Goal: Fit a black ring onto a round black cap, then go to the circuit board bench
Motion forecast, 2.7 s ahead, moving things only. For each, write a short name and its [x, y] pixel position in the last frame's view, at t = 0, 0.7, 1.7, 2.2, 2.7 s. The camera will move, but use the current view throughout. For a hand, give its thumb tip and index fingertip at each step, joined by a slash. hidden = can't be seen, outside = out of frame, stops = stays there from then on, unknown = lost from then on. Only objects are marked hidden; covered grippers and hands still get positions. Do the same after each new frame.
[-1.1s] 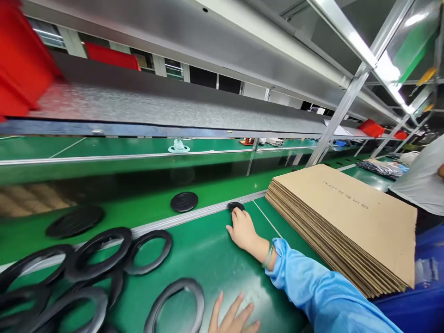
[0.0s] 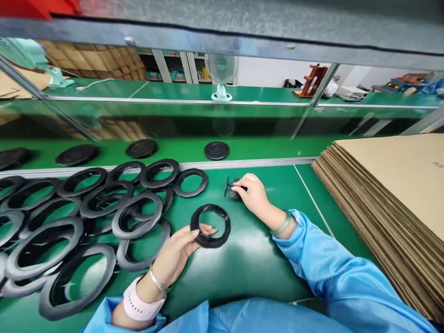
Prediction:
round black cap: [228, 187] [211, 214] [211, 218] [211, 219] [210, 222]
left hand: [203, 230]/[209, 230] [217, 236]/[205, 222] [216, 237]/[205, 225] [217, 238]/[204, 222] [215, 238]/[201, 219]
right hand: [232, 188]/[232, 187] [213, 217]/[211, 217] [212, 221]/[214, 220] [214, 223]/[207, 215] [216, 209]/[216, 206]

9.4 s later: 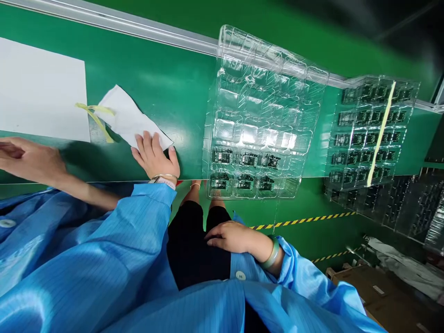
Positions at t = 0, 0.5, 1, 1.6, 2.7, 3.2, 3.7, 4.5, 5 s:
small green circuit board: [220, 180] [220, 180] [220, 180] [220, 180] [201, 193] [183, 200] [177, 201] [219, 189] [223, 179]
right hand: [208, 244]/[203, 241] [209, 247]/[204, 243] [207, 246]/[204, 244] [220, 208]/[220, 187] [214, 205]/[210, 201] [196, 214]/[193, 208] [189, 214]/[189, 209] [228, 198]/[224, 196] [220, 195]/[217, 188]

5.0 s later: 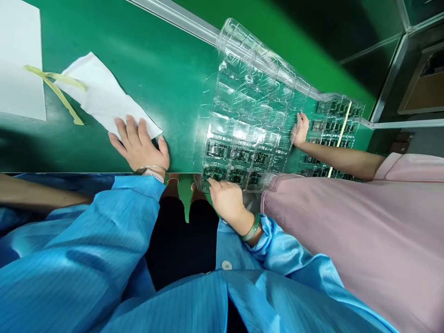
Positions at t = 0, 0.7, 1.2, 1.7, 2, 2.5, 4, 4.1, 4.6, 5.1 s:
left hand: [166, 137]/[143, 119] [168, 138]/[147, 120] [167, 139]/[147, 120] [167, 140]/[146, 121] [166, 141]/[142, 120] [160, 140]/[139, 122] [159, 142]/[145, 126] [159, 142]/[145, 125] [156, 142]/[142, 125] [154, 143]/[138, 125]
right hand: [212, 188]/[208, 182] [212, 216]/[214, 217] [209, 218]/[212, 217] [213, 223]/[215, 226] [216, 227]/[217, 228] [214, 233]/[217, 233] [219, 224]/[217, 226] [219, 223]/[217, 226] [218, 224]/[215, 227] [214, 229]/[211, 230]

